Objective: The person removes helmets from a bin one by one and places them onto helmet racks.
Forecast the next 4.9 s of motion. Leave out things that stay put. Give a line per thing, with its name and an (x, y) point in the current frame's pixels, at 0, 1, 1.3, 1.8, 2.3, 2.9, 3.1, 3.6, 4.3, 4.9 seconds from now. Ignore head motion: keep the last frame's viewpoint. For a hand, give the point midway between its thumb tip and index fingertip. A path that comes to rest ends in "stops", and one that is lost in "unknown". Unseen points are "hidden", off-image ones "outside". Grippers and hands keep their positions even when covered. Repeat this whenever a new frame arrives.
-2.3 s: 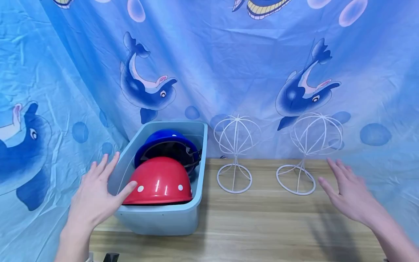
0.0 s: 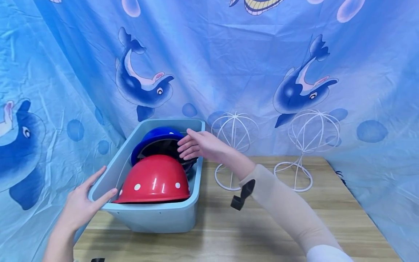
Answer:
blue hard hat: (162, 141) (157, 140) (156, 139) (159, 139) (158, 137) (159, 121) (163, 112) (180, 89) (203, 65) (217, 67)
right hand: (177, 138) (162, 137) (161, 137) (165, 136) (164, 139) (170, 132) (172, 128) (194, 109) (218, 91) (233, 90)

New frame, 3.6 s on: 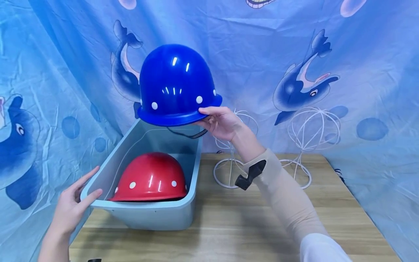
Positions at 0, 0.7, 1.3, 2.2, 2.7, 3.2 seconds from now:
blue hard hat: (178, 85) (203, 60) (217, 63) (235, 61) (252, 62) (268, 61)
right hand: (192, 106) (218, 88) (233, 87) (252, 84) (267, 82) (282, 82)

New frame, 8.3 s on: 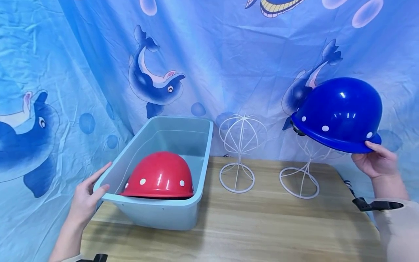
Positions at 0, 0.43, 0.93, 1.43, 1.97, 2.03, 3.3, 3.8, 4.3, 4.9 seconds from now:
blue hard hat: hidden (340, 117) (334, 120) (334, 124) (330, 129) (330, 129) hidden hidden hidden (328, 132)

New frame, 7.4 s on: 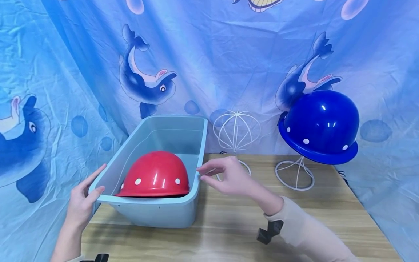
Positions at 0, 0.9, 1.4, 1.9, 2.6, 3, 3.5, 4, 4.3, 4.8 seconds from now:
red hard hat: (155, 175) (153, 175) (153, 171) (154, 167) (160, 172) (158, 176) (160, 176) (164, 162) (160, 151) (162, 132)
right hand: (196, 177) (157, 196) (166, 177) (168, 158) (175, 150) (176, 161) (174, 163) (178, 152) (177, 148) (180, 140)

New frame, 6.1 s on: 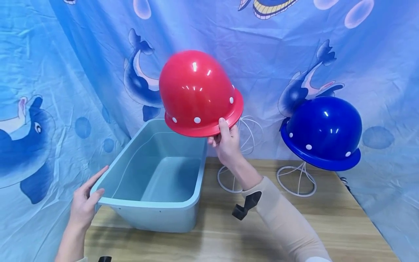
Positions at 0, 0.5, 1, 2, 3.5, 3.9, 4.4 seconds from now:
red hard hat: (199, 94) (225, 83) (244, 80) (248, 91) (242, 114) (241, 118) (240, 124)
right hand: (213, 119) (232, 112) (242, 107) (247, 115) (241, 135) (240, 139) (239, 144)

